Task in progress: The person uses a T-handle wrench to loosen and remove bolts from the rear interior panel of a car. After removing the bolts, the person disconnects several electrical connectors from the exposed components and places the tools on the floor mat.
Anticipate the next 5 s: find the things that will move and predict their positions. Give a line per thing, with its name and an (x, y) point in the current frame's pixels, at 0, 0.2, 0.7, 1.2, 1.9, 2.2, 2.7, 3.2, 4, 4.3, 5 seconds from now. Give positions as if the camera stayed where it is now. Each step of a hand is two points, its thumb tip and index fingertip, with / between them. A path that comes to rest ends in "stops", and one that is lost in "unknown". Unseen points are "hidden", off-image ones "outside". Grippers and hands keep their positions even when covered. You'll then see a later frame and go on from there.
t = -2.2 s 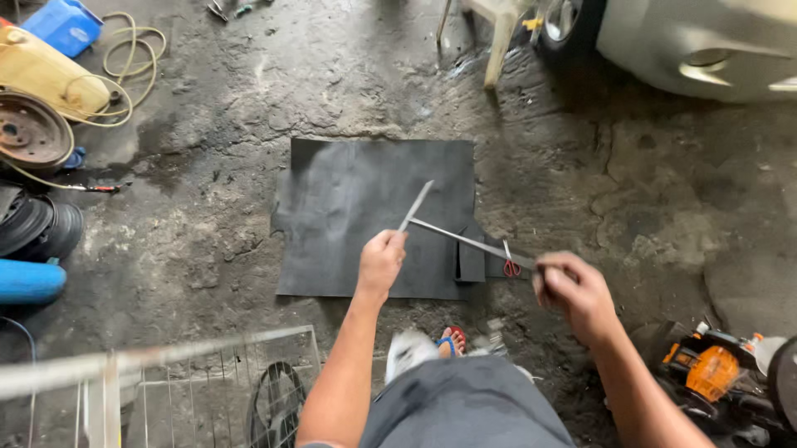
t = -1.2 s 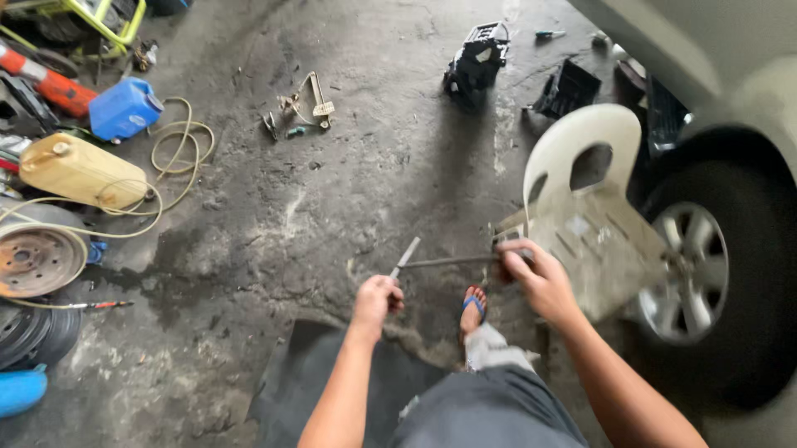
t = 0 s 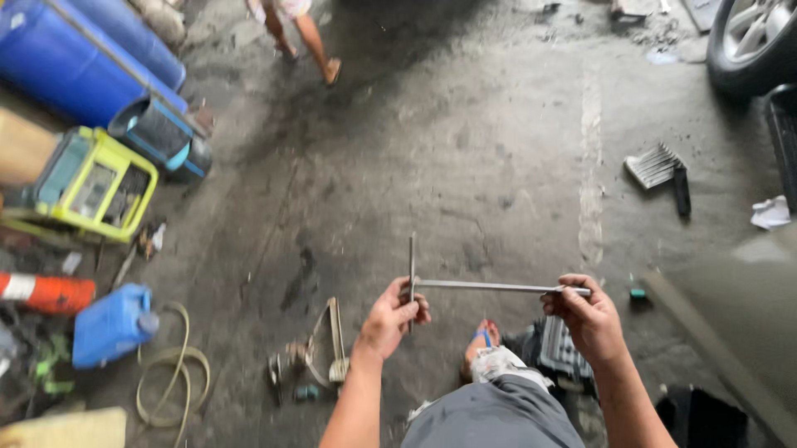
metal T-handle socket wrench: (491, 286) (483, 183) outside outside outside outside outside outside outside outside outside
left hand: (414, 299)/(417, 279) (416, 194)/(417, 186) outside outside outside outside outside outside outside outside outside
right hand: (569, 288)/(560, 278) (553, 174)/(546, 168) outside outside outside outside outside outside outside outside outside

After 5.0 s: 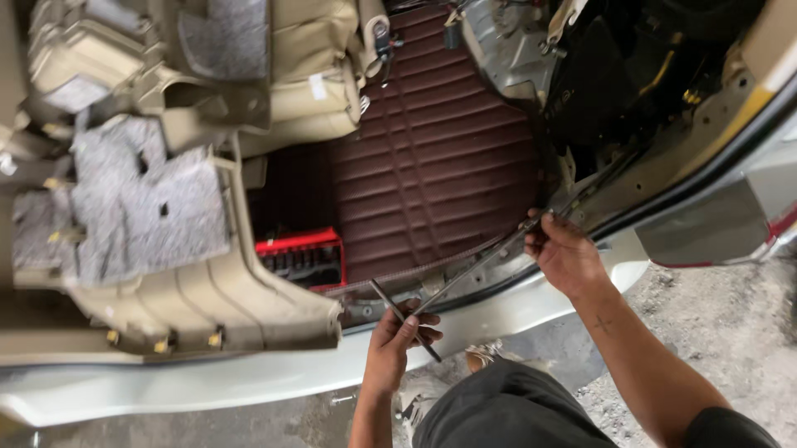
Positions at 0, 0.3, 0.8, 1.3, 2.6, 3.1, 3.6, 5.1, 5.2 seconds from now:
metal T-handle socket wrench: (467, 268) (494, 206) (537, 167) (545, 165) (551, 161) stops
left hand: (411, 314)/(418, 300) (437, 232)/(443, 224) (504, 173)/(507, 178) (515, 166)/(518, 170) (517, 170)/(521, 161) (507, 164)/(520, 134) (506, 165)/(499, 128) (516, 167)/(516, 135) (504, 170)/(493, 143)
right hand: (548, 217)/(535, 215) (580, 164)/(572, 154) (603, 142)/(594, 138) (616, 141)/(605, 134) (626, 137)/(605, 127) (599, 138)/(581, 133) (613, 144)/(595, 137) stops

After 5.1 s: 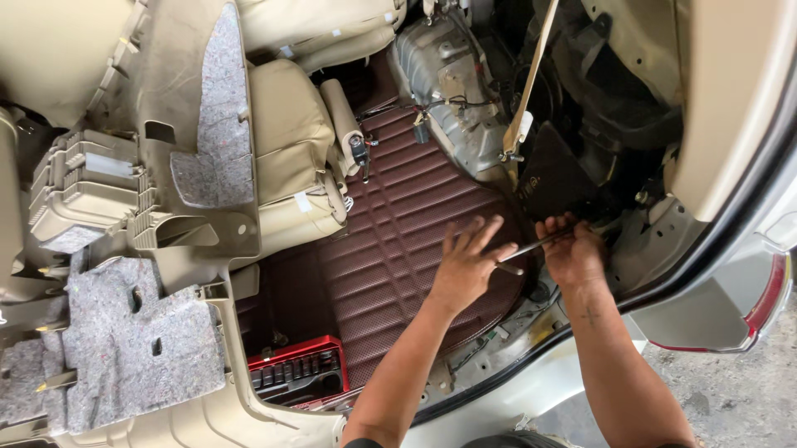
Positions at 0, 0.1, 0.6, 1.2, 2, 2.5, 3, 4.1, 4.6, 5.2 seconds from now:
left hand: (498, 264)/(492, 234) (486, 268)/(472, 242) (505, 262)/(506, 231) (506, 258)/(503, 237) (506, 260)/(496, 223) (511, 255)/(506, 238) (500, 275)/(482, 254) (516, 273)/(506, 243) (509, 276)/(505, 262) (509, 271)/(503, 257)

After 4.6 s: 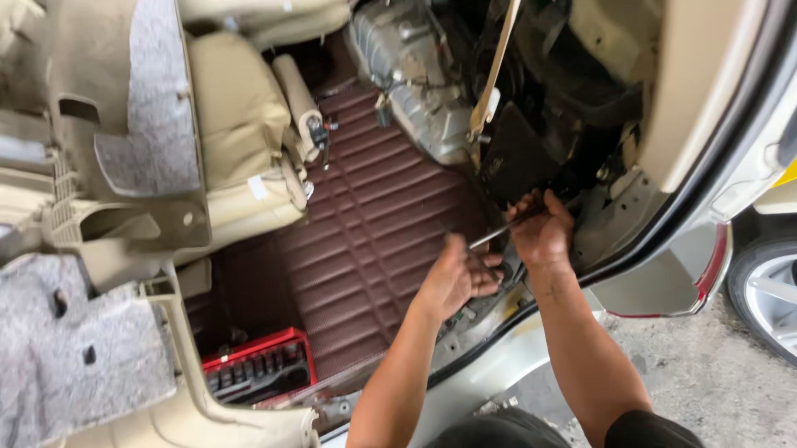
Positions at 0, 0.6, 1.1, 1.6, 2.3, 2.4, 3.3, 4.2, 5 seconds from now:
metal T-handle socket wrench: (498, 231) (498, 232) (498, 231) (500, 226) (503, 223) (503, 232) (445, 256) (450, 242) (450, 240)
left hand: (482, 259)/(477, 245) (482, 254)/(475, 240) (465, 244)/(441, 227) (471, 241)/(479, 213) (468, 225)/(491, 236) (475, 229)/(493, 237) (419, 266)/(427, 265) (425, 250)/(434, 250) (424, 250)/(433, 249)
right hand: (550, 191)/(541, 197) (551, 194)/(541, 198) (557, 194)/(542, 198) (554, 192)/(540, 195) (555, 194)/(540, 196) (556, 196)/(541, 197) (446, 269)/(456, 264) (437, 280)/(452, 261) (436, 281)/(451, 261)

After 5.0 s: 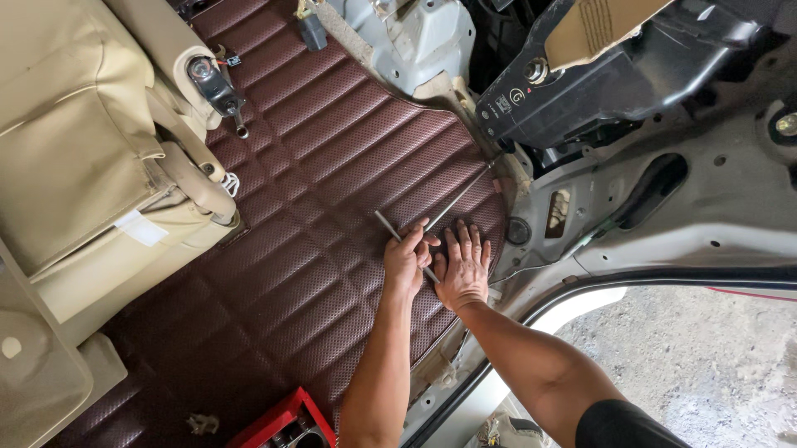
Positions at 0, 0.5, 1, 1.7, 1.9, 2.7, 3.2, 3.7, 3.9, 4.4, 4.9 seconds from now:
metal T-handle socket wrench: (450, 205) (451, 200) (447, 202) (429, 226) (456, 216) (436, 210) (433, 205) (439, 211) (437, 217) stops
left hand: (418, 226)/(427, 220) (424, 217)/(432, 219) (428, 219)/(398, 192) (414, 232)/(396, 203) (431, 242)/(448, 234) (415, 226)/(405, 230) (402, 214)/(433, 231) (409, 217)/(427, 225) (424, 234)/(422, 217) (411, 228)/(414, 250) (427, 243)/(431, 237)
right hand: (439, 258)/(451, 228) (439, 256)/(451, 226) (439, 257)/(451, 226) (438, 235)/(439, 202) (431, 213)/(427, 193) (433, 205)/(431, 189) (435, 206)/(430, 191) (434, 212)/(430, 202) (434, 216)/(429, 204) (423, 207)/(430, 195) (423, 204)/(432, 193)

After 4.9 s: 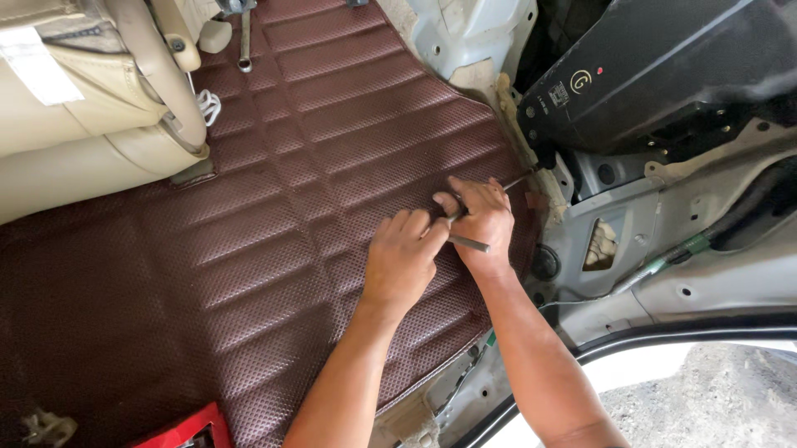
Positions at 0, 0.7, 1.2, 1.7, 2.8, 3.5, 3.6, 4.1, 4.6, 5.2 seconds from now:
left hand: (436, 237)/(445, 226) (453, 246)/(458, 226) (456, 257)/(462, 255) (460, 254)/(455, 255) (461, 226)/(452, 256) (453, 235)/(451, 193) (441, 248)/(459, 216) (445, 230)/(421, 225) (447, 240)/(415, 211) (441, 235)/(431, 228)
right hand: (438, 193)/(452, 181) (443, 191)/(453, 181) (449, 192)/(454, 182) (452, 190)/(455, 178) (453, 191)/(453, 176) (454, 191)/(454, 176) (454, 192)/(455, 178) (448, 191)/(454, 179) (451, 189)/(458, 179) (454, 186)/(463, 174)

